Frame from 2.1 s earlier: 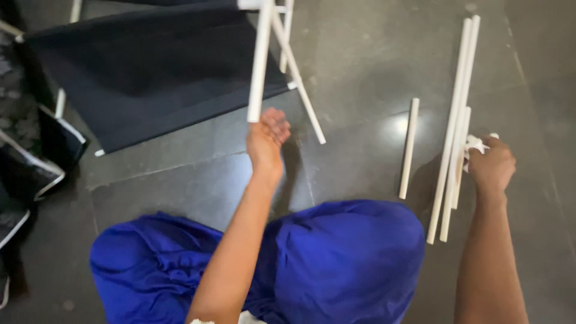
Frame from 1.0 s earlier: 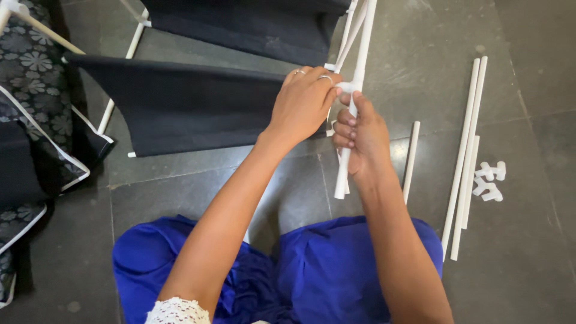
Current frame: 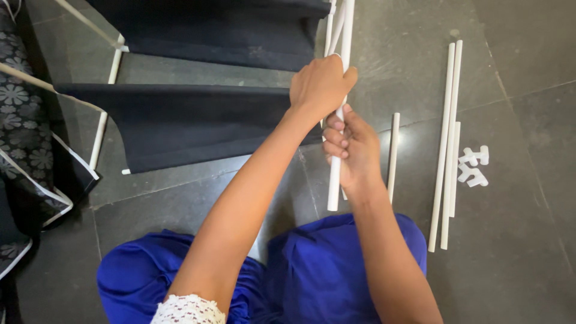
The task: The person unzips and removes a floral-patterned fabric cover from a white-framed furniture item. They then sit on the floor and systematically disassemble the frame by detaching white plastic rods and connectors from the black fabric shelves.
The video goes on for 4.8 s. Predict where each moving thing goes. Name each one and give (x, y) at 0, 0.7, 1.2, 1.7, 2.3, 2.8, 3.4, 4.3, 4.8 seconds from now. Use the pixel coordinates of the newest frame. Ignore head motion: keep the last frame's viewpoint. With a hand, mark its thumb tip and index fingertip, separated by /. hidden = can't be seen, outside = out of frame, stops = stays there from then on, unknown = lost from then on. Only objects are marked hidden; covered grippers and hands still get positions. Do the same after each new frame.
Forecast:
white rod rack frame with black shelves: (220, 34) (210, 28) (210, 28) (204, 16) (180, 9) (172, 2) (201, 22) (214, 40) (216, 46)
black fabric shelf panel: (203, 124) (188, 105) (188, 105) (179, 85) (199, 93) (214, 88) (189, 99) (169, 115) (172, 120)
short white plastic rod: (337, 157) (448, 141) (425, 170) stops
short white plastic rod: (337, 151) (337, 151) (337, 151) (345, 151) (354, 146) (359, 161) (436, 149) (420, 172) (420, 172)
white plastic rod with end connector: (319, 92) (319, 92) (319, 92) (325, 69) (305, 53) (305, 48) (288, 94) (315, 135) (316, 139)
left hand: (356, 72)/(336, 82) (304, 91)/(301, 85) (311, 129)/(311, 115) (313, 126)/(321, 109) (330, 112)/(323, 106) (344, 100)/(339, 103) (310, 134)/(303, 129) (301, 118)/(302, 104) (303, 119)/(302, 113)
right hand: (348, 102)/(338, 113) (437, 132)/(443, 128) (354, 131)/(358, 125) (329, 126)/(326, 125) (334, 118)/(331, 126) (338, 129)/(333, 133) (427, 151)/(434, 148) (323, 102)/(311, 111) (324, 104)/(312, 116)

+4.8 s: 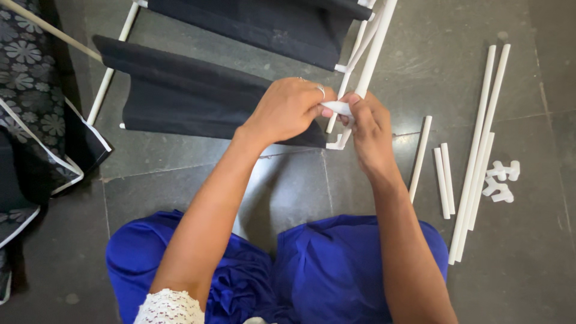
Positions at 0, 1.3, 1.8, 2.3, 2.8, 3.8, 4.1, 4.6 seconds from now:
white rod rack frame with black shelves: (252, 27) (275, 23) (265, 13) (265, 17) (267, 20) (277, 17) stops
black fabric shelf panel: (203, 99) (217, 144) (218, 147) (179, 185) (165, 210) (240, 47) (245, 94) (267, 122)
pair of long white plastic rods: hidden (347, 142) (357, 139) (337, 123) (333, 158) (366, 158) (377, 158) (373, 149)
white plastic rod with end connector: (347, 133) (399, 80) (379, 57) (377, 62) (380, 108) (365, 105) stops
left hand: (332, 111)/(331, 104) (348, 144)/(339, 141) (360, 138)/(356, 127) (354, 139)/(343, 144) (329, 169)/(328, 161) (363, 153)/(363, 147) (367, 149)/(367, 136) (359, 150)/(368, 138)
right hand: (356, 97)/(341, 109) (367, 107)/(368, 113) (368, 107)/(368, 111) (364, 111)/(359, 118) (367, 128)/(381, 134) (367, 173)/(371, 129) (374, 168)/(367, 136) (379, 157)/(381, 146)

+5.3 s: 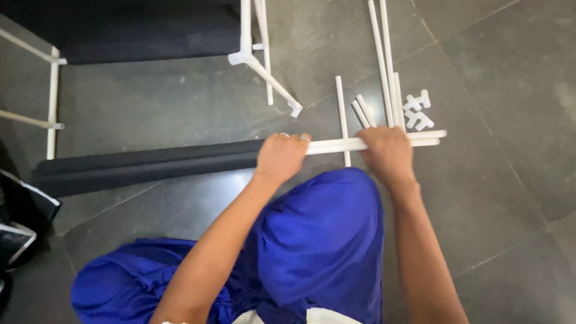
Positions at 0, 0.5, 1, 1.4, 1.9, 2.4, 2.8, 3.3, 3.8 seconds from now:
white rod rack frame with black shelves: (148, 30) (148, 30) (148, 30) (148, 30) (148, 30) (148, 30) (148, 30) (148, 30) (105, 72)
black fabric shelf panel: (153, 167) (137, 148) (166, 158) (161, 160) (174, 179) (155, 191) outside outside outside
pair of long white plastic rods: (333, 146) (450, 113) (387, 78) (364, 101) stops
short white plastic rod: outside outside outside outside outside outside outside outside (60, 167)
medium white plastic rod: (23, 119) (23, 119) (23, 119) (23, 119) (23, 119) (23, 119) (23, 119) (23, 119) (83, 141)
left hand: (296, 149)/(298, 145) (249, 150)/(247, 150) (281, 166)/(274, 156) (212, 186)/(203, 168) (224, 200)/(224, 193) (174, 226)/(138, 211) outside outside (110, 189)/(94, 174)
right hand: (366, 144)/(362, 140) (474, 179)/(486, 181) (391, 154)/(406, 140) (389, 147)/(399, 136) (252, 165)/(249, 138) (225, 234)/(201, 226) (197, 255)/(174, 239) (210, 243)/(197, 230) (198, 203)/(198, 197)

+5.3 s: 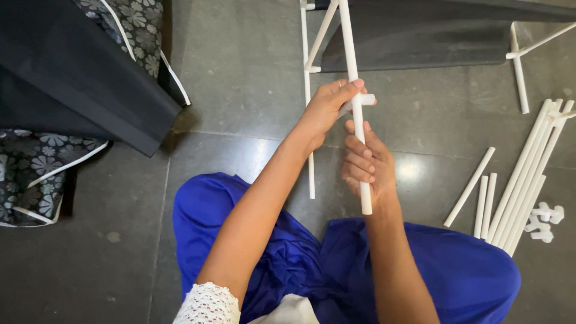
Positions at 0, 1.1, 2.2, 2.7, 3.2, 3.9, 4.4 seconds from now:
white rod rack frame with black shelves: (419, 36) (416, 31) (419, 37) (417, 34) (422, 31) (425, 35) (399, 24)
short white plastic rod: (363, 162) (468, 137) outside stops
short white plastic rod: (311, 171) (311, 171) (368, 173) (376, 174) (372, 171) (390, 174) (489, 157)
medium white plastic rod: hidden (328, 106) (390, 64) (403, 68) (400, 64) (410, 67) (375, 51)
white plastic connector: (362, 100) (341, 83) hidden hidden hidden hidden hidden
white plastic connector: hidden (321, 125) (367, 121) (369, 126) (364, 123) (376, 127) (353, 115)
left hand: (358, 81)/(364, 95) (328, 73)/(342, 83) (369, 117)/(369, 114) (366, 120)/(372, 120) (362, 117)/(368, 117) (372, 121)/(379, 123) (350, 113)/(354, 112)
right hand: (363, 124)/(338, 120) (446, 147)/(450, 129) (383, 144)/(364, 149) (368, 144)/(368, 144) (372, 146)/(361, 147) (386, 158)/(381, 162) (481, 179)/(495, 177)

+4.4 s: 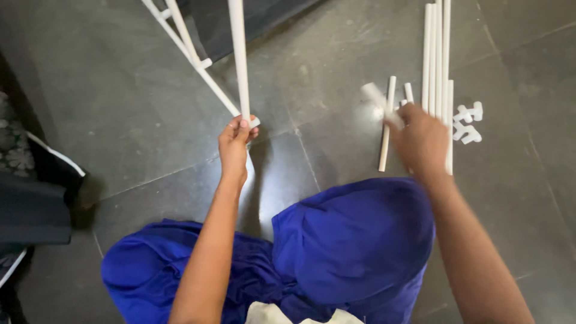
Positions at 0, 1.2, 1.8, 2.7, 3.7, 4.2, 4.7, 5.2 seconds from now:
white rod rack frame with black shelves: (252, 20) (289, 22) (290, 27) (288, 27) (283, 26) (263, 28) (286, 24) (278, 25)
short white plastic rod: (387, 108) (418, 130) stops
medium white plastic rod: (240, 56) (264, 146) (264, 153) (269, 125) (364, 69) (419, 106) (439, 104) (439, 104)
white plastic connector: hidden (281, 120) (277, 136) (228, 157) (269, 163) (276, 156) (304, 148) (291, 146)
white plastic connector: (251, 123) (258, 160) (258, 160) (258, 160) (270, 152) (288, 140) (319, 130) (335, 142)
left hand: (248, 122)/(254, 119) (259, 94)/(272, 89) (258, 97)/(280, 97) (229, 142)/(233, 135) (271, 139)/(275, 137) (272, 131)/(280, 125) (303, 118)/(311, 122) (276, 123)/(293, 124)
right hand: (387, 131)/(399, 123) (283, 127)/(286, 108) (283, 151)/(276, 137) (272, 147)/(271, 145) (362, 112)/(361, 103) (424, 130)/(438, 122) (319, 143)/(322, 127) (318, 150)/(322, 141)

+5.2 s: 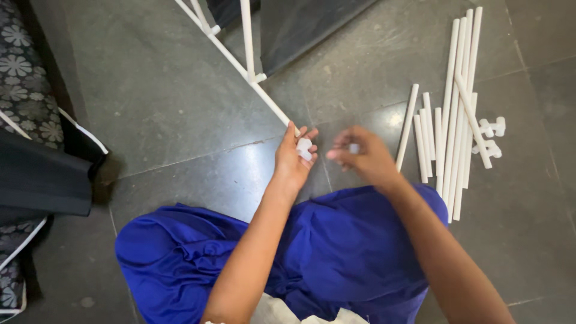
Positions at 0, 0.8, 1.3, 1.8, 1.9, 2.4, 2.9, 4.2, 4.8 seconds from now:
white rod rack frame with black shelves: (301, 25) (302, 22) (294, 19) (277, 17) (260, 18) (249, 23) (205, 22) (174, 33) (167, 37)
white plastic connector: (304, 148) (453, 150) (443, 149) (423, 147) stops
white plastic connector: (354, 148) (455, 157) (446, 159) (432, 162) stops
white plastic rod with end connector: (469, 1) (469, 1) (469, 1) (469, 1) (469, 1) (445, 30) (377, 35) (279, 132) (347, 121)
left hand: (289, 124)/(307, 126) (298, 83)/(310, 70) (298, 98)/(297, 85) (188, 109)/(191, 103) (130, 111)/(132, 99) (180, 130)/(192, 125) (253, 120)/(264, 118) (260, 89)/(261, 75) (222, 91)/(241, 85)
right hand: (332, 155)/(337, 146) (459, 149)/(456, 142) (435, 122)/(428, 116) (334, 98)/(330, 95) (374, 83)/(371, 81) (473, 11)/outside outside (275, 119)/(274, 102) (395, 73)/(387, 90)

